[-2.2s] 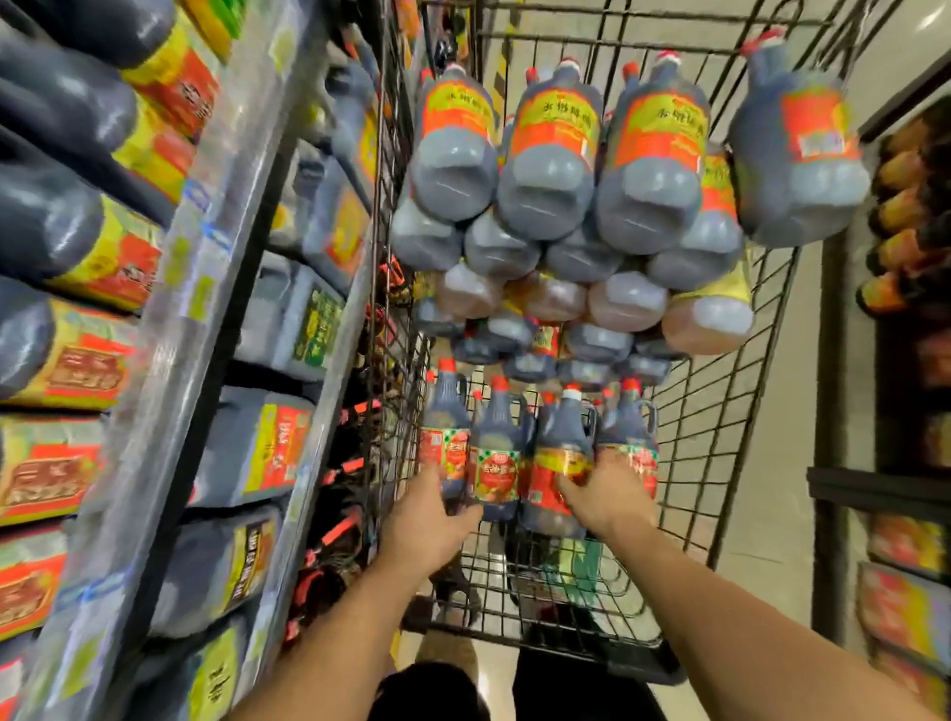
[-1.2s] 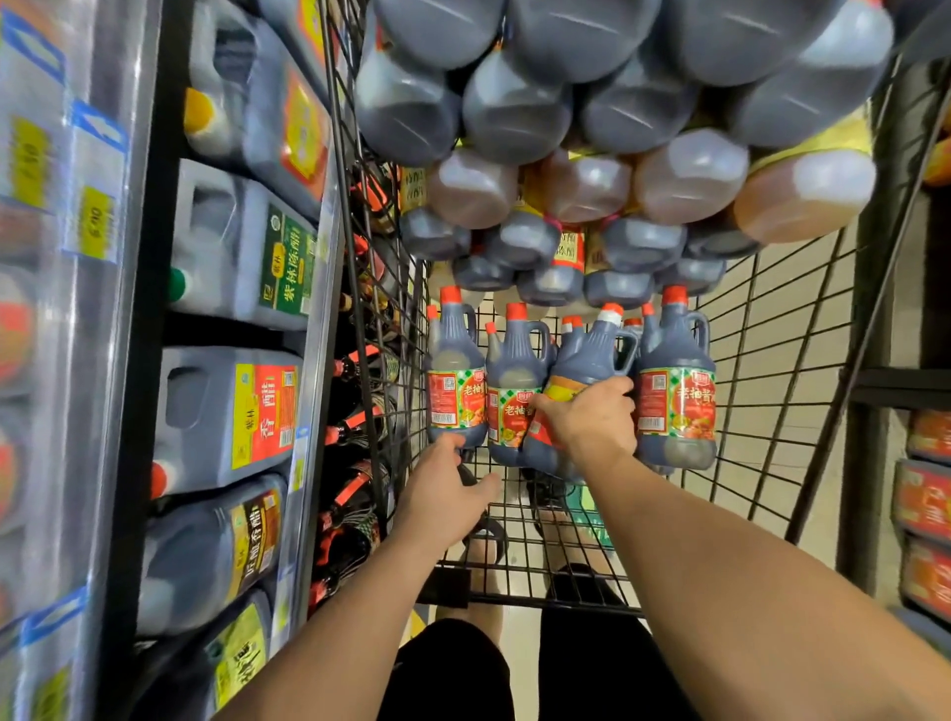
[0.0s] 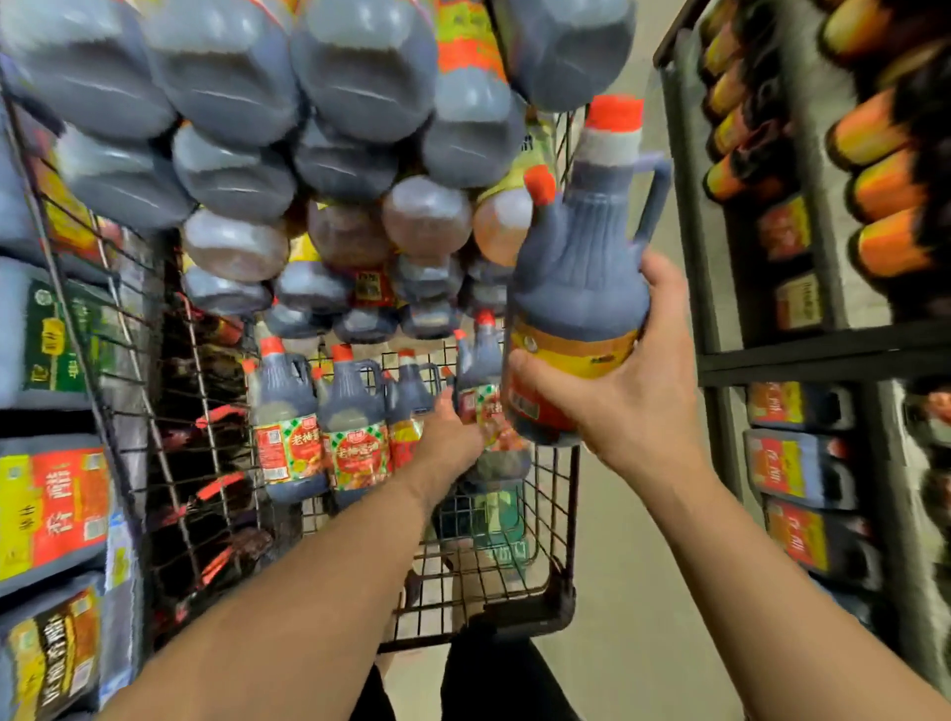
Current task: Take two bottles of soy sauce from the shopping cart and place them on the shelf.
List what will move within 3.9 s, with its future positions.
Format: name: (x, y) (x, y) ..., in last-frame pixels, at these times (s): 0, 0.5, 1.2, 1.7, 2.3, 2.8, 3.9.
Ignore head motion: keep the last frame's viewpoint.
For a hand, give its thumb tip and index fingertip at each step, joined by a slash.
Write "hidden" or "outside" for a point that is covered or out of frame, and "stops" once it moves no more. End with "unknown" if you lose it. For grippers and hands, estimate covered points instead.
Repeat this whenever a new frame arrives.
soy sauce bottle with yellow and red label: (576, 294) (682, 252) (569, 207) hidden hidden hidden hidden
soy sauce bottle with green-checked label: (487, 404) (504, 400) (348, 393) hidden hidden hidden hidden
left hand: (504, 417)/(473, 392) (540, 404)/(465, 379) (431, 388)/(342, 331) unknown
right hand: (512, 358)/(616, 252) (613, 307)/(717, 225) (474, 308)/(612, 119) unknown

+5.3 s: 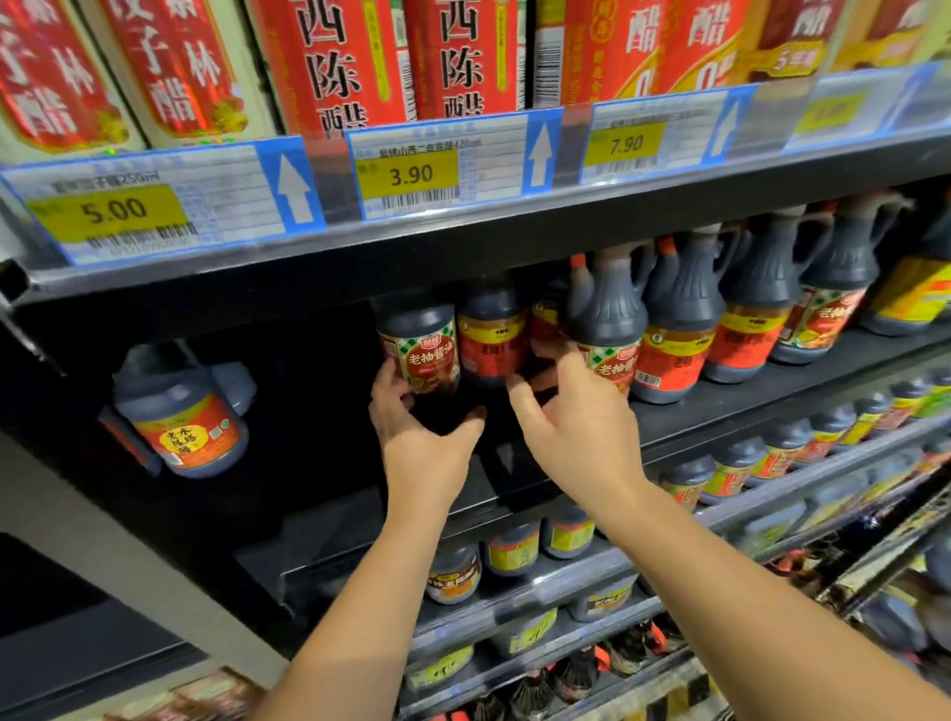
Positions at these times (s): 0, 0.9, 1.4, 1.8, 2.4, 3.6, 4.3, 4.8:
soy sauce bottle with green-checked label: (816, 703) (816, 703) (816, 703) (816, 703) (816, 703) (823, 692) (864, 720) outside
left hand: (484, 408)/(396, 355) outside outside outside outside/(806, 706) outside/(790, 653) outside/(835, 684) outside
right hand: (514, 379)/(541, 365) outside outside outside outside outside outside outside

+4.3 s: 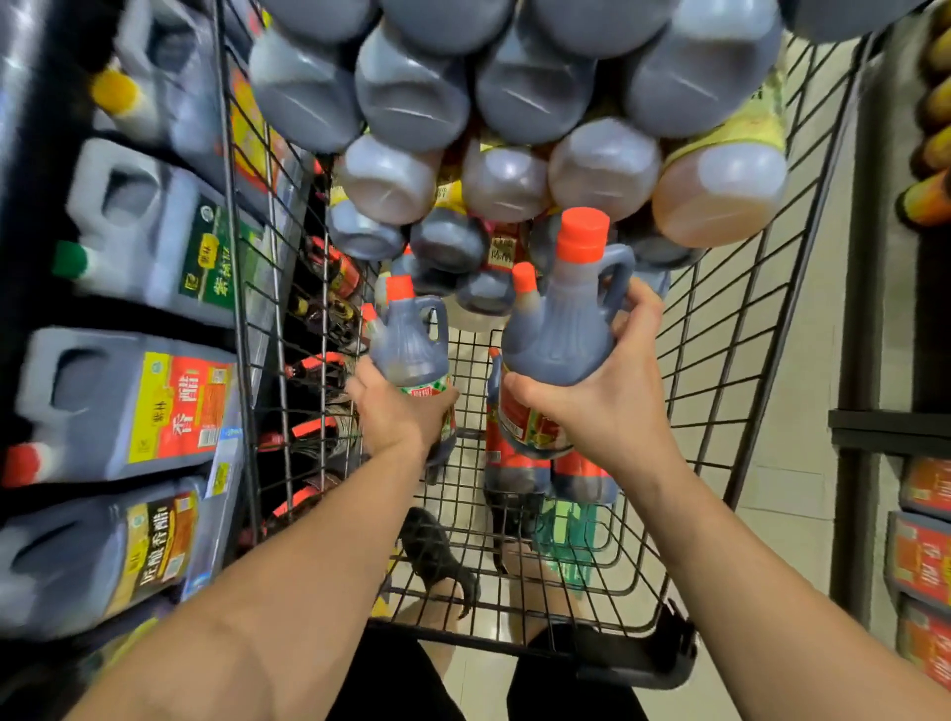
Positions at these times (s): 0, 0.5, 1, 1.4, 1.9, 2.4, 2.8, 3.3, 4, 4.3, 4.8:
soy sauce bottle with green-checked label: (412, 372) (151, 207) hidden hidden hidden hidden hidden hidden hidden hidden hidden
soy sauce bottle with green-checked label: (559, 342) (455, 170) hidden hidden hidden hidden hidden hidden hidden hidden hidden
left hand: (457, 384)/(380, 357) (303, 257)/(83, 174) unknown
right hand: (511, 376)/(605, 282) (323, 261)/(513, 49) unknown

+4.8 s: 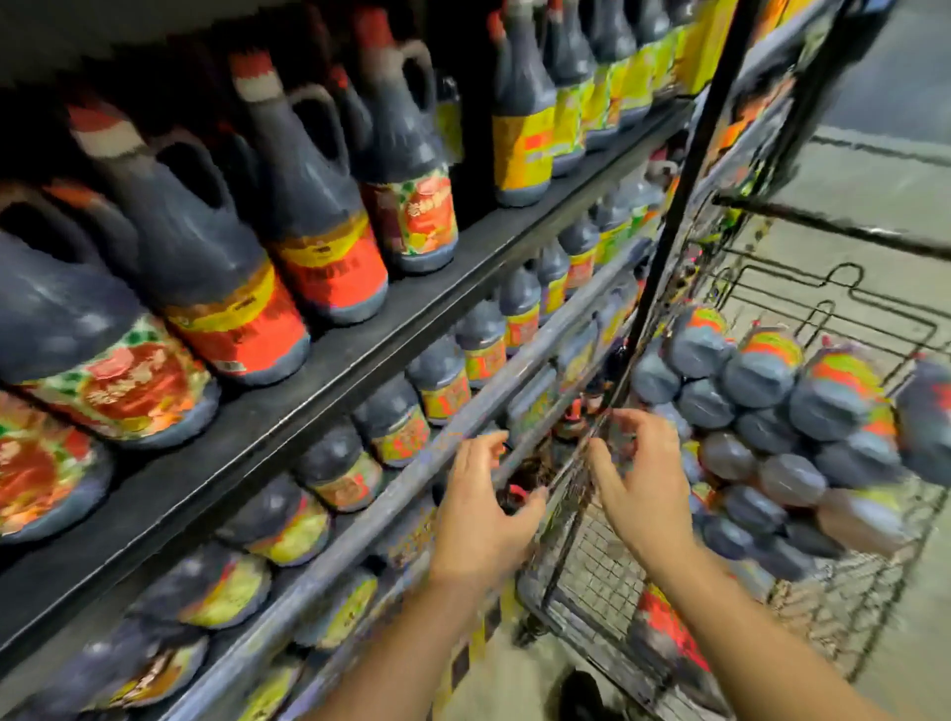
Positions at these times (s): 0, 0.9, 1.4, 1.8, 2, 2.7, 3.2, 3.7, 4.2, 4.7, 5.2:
soy sauce bottle with yellow and red label: (661, 621) (661, 621) (663, 609) (625, 586) (614, 575) (636, 546) (647, 478) (589, 353) (329, 295) outside outside
soy sauce bottle with yellow and red label: (731, 615) (731, 615) (722, 620) (718, 622) (715, 623) (709, 608) (760, 524) (778, 396) (556, 263) (235, 373) outside
left hand: (547, 487)/(517, 438) (677, 617)/(632, 571) (697, 635)/(651, 583) (656, 605)/(615, 563) (644, 592)/(603, 554) (665, 574)/(624, 524) (678, 519)/(632, 443) (645, 406)/(568, 301) (446, 351)/(304, 232) (139, 520)/outside outside
right hand: (596, 437)/(614, 414) (731, 616)/(759, 605) (716, 631)/(750, 633) (689, 618)/(738, 637) (681, 613)/(742, 640) (677, 611)/(722, 612) (708, 525)/(786, 508) (689, 404)/(821, 353) (481, 321)/(611, 186) (212, 457)/(266, 280) outside

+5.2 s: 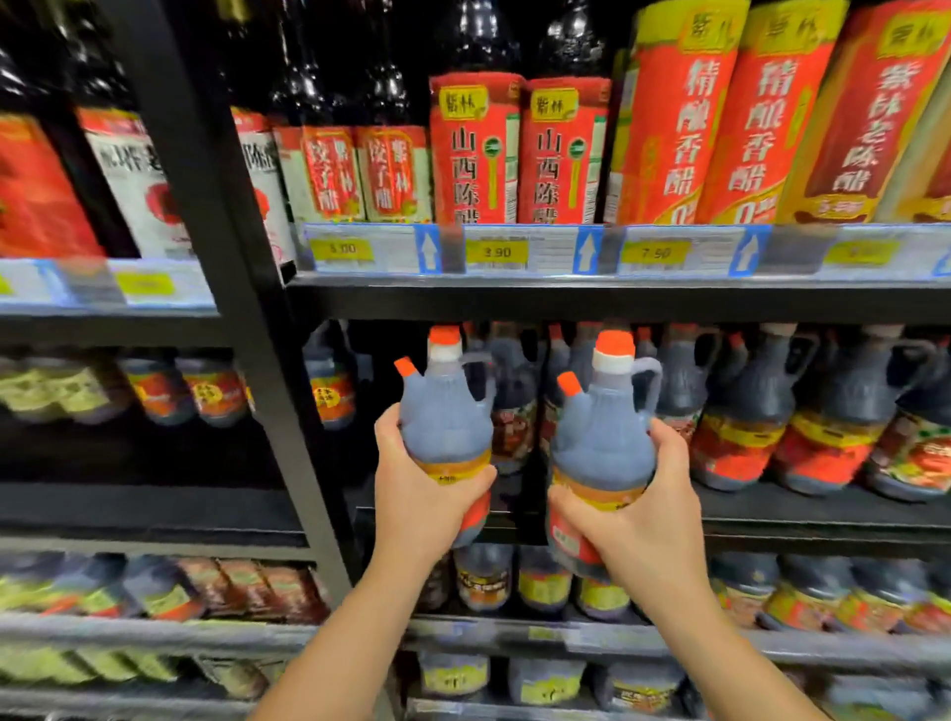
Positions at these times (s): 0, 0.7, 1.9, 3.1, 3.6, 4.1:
soy sauce bottle with yellow and red label: (447, 439) (424, 379) (401, 378) hidden hidden hidden
soy sauce bottle with yellow and red label: (602, 458) (514, 419) (447, 454) (372, 393) (377, 390) (360, 413)
left hand: (495, 465)/(426, 402) (459, 394)/(399, 353) (425, 480)/(389, 424) (315, 456)/(287, 400) (316, 456)/(285, 402) (330, 520)/(287, 470)
right hand: (552, 494)/(630, 420) (507, 472)/(579, 398) (458, 484)/(540, 419) (374, 406)/(465, 390) (376, 412)/(466, 380) (450, 502)/(508, 461)

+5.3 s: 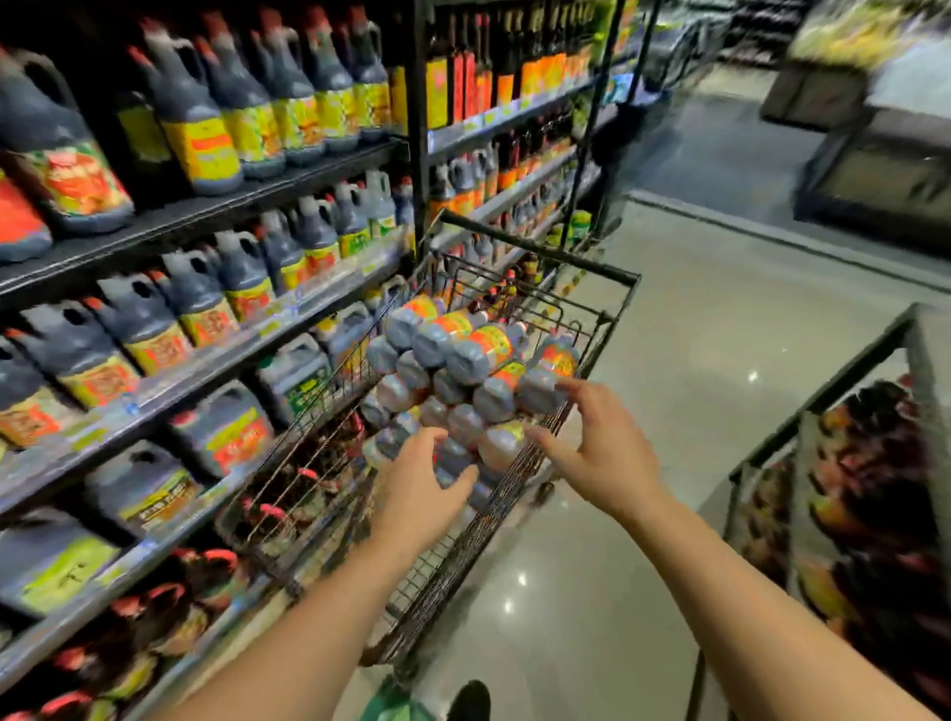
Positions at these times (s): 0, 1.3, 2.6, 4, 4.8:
black wire shopping cart: (431, 446) (441, 437) (396, 482) (231, 691) outside
left hand: (472, 464)/(449, 435) (498, 473)/(480, 501) (435, 585)/(412, 618) outside outside
right hand: (534, 429)/(554, 390) (565, 382)/(539, 348) (523, 467)/(503, 423) outside outside

